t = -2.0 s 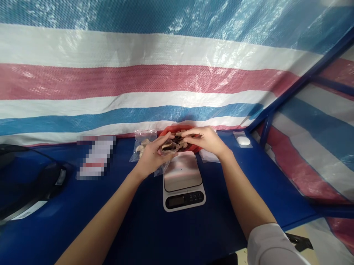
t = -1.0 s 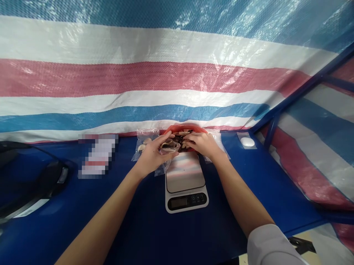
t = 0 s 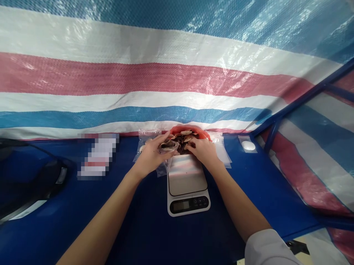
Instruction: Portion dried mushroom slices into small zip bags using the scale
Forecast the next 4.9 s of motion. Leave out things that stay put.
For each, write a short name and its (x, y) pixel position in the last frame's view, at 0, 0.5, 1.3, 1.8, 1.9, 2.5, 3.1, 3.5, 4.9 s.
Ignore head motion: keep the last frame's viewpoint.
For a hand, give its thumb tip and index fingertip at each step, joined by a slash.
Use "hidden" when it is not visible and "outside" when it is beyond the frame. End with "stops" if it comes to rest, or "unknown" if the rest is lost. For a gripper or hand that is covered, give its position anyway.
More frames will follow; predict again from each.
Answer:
clear zip bag: (166, 155) (167, 155) (172, 159) (173, 159) (173, 158) (173, 159) (172, 157) (173, 157) (178, 156)
bunch of dried mushroom slices: hidden (185, 143) (179, 144) (178, 148) (177, 149) (176, 150) (176, 146) (174, 148) (181, 151)
left hand: (178, 152)/(173, 130) (179, 152)/(174, 131) (183, 158)/(178, 133) (185, 159)/(180, 131) (186, 160)/(180, 130) (188, 159)/(177, 127) (187, 155)/(178, 137) (187, 156)/(180, 136) (182, 144)/(178, 150)
right hand: (187, 145)/(187, 142) (189, 146)/(188, 148) (183, 146)/(183, 144) (184, 149)/(182, 153) (183, 149)/(181, 153) (181, 151)/(179, 149) (182, 149)/(182, 144) (181, 150)/(179, 151) (185, 147)/(181, 142)

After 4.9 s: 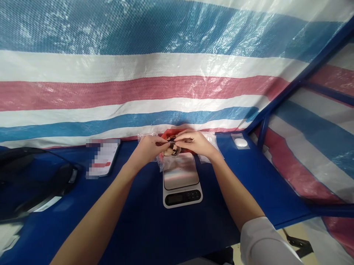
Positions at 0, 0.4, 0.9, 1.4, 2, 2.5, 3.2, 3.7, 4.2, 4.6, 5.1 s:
clear zip bag: (170, 155) (167, 156) (168, 156) (164, 158) (162, 154) (170, 155) (169, 158) (168, 159) (166, 163) (166, 165) (165, 169)
bunch of dried mushroom slices: (173, 149) (170, 151) (170, 148) (167, 151) (165, 151) (169, 149) hidden hidden (168, 150) (167, 152) (168, 156)
left hand: (172, 143)/(170, 149) (171, 142)/(169, 150) (169, 139)/(168, 144) (167, 142)/(164, 151) (168, 141)/(165, 146) (176, 158)/(170, 136) (176, 152)/(172, 138) (172, 153)/(171, 139) (169, 155)/(171, 145) (168, 157)/(170, 148) (164, 156)/(167, 153)
right hand: (176, 146)/(173, 142) (173, 151)/(172, 152) (172, 145)/(170, 140) (168, 150)/(167, 145) (170, 149)/(167, 143) (173, 144)/(171, 141) (170, 149)/(166, 150) (168, 150)/(167, 153) (173, 146)/(170, 151) stops

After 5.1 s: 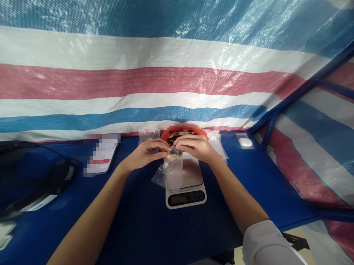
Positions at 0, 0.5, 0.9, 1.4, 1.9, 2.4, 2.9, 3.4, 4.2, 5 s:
clear zip bag: (169, 169) (159, 164) (158, 161) (173, 158) (173, 156) (171, 159) (173, 157) (178, 154) (162, 153) (154, 153)
bunch of dried mushroom slices: (173, 155) (168, 153) (170, 152) (172, 150) (175, 148) (176, 149) (177, 150) (178, 150) (162, 156) (153, 155)
left hand: (168, 154)/(171, 151) (168, 143)/(168, 145) (168, 142)/(170, 144) (177, 154)/(172, 139) (178, 154)/(175, 135) (178, 158)/(176, 137) (179, 156)/(176, 136) (179, 162)/(179, 140) (171, 149)/(171, 142) (165, 146)/(165, 141)
right hand: (178, 147)/(174, 150) (175, 152)/(173, 154) (171, 154)/(170, 158) (178, 144)/(174, 148) (180, 145)/(176, 144) (178, 150)/(175, 151) (178, 146)/(178, 148) (181, 141)/(181, 140) (194, 138)/(190, 137) (185, 141)/(179, 141)

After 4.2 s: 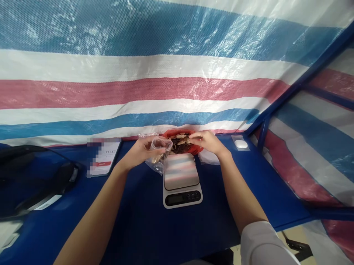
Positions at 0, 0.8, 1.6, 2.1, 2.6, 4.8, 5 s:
clear zip bag: (159, 155) (152, 154) (151, 156) (152, 156) (151, 156) (156, 158) (156, 158)
bunch of dried mushroom slices: (159, 157) (151, 157) (150, 158) (151, 158) (150, 158) (155, 162) (155, 162)
pinch of dried mushroom slices: hidden hidden (175, 145) (179, 142) (176, 145) (164, 148) (163, 148)
left hand: (167, 150)/(168, 144) (162, 148)/(163, 144) (160, 149)/(162, 144) (161, 150)/(163, 144) (161, 149)/(163, 144) (169, 154)/(169, 147) (169, 153)/(168, 147)
right hand: (190, 140)/(187, 139) (182, 143)/(177, 143) (176, 146)/(177, 146) (180, 143)/(179, 142) (176, 143)/(175, 144) (166, 150)/(160, 147) (167, 152)/(162, 151)

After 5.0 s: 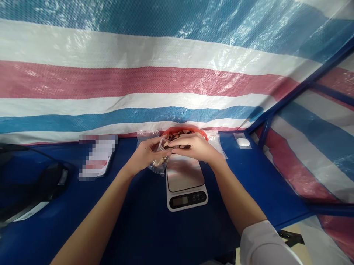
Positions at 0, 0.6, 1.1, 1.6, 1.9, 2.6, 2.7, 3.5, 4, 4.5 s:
clear zip bag: (159, 158) (162, 157) (164, 154) (166, 152) (171, 150) (186, 163) (188, 163) (185, 161) stops
left hand: (174, 153)/(172, 146) (164, 143)/(165, 143) (168, 144)/(167, 139) (171, 160)/(169, 142) (171, 164)/(175, 146) (180, 165)/(181, 153) (184, 170)/(184, 156) (161, 174)/(162, 162) stops
right hand: (172, 152)/(166, 150) (173, 145)/(169, 147) (170, 146)/(170, 148) (175, 146)/(174, 145) (180, 143)/(179, 142) (202, 157)/(199, 154) (204, 159)/(201, 156) (212, 164)/(208, 157) (207, 170)/(203, 158) (209, 168)/(205, 159)

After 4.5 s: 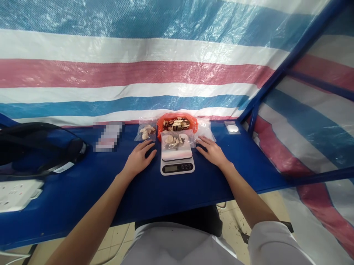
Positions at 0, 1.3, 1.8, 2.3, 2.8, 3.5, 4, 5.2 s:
clear zip bag: (177, 142) (175, 142) (176, 139) (177, 142) (177, 144) (176, 145) (176, 146) (177, 149)
left hand: (156, 151)/(156, 144) (179, 128)/(181, 126) (172, 123)/(171, 127) (173, 124)/(173, 129) (168, 129)/(167, 131) (167, 130)/(166, 133) (169, 131)/(167, 133) (174, 134)/(171, 134)
right hand: (197, 148)/(194, 140) (180, 128)/(176, 125) (185, 121)/(184, 121) (185, 125)/(183, 127) (185, 128)/(185, 130) (184, 128)/(184, 130) (182, 130)/(183, 132) (179, 132)/(179, 136)

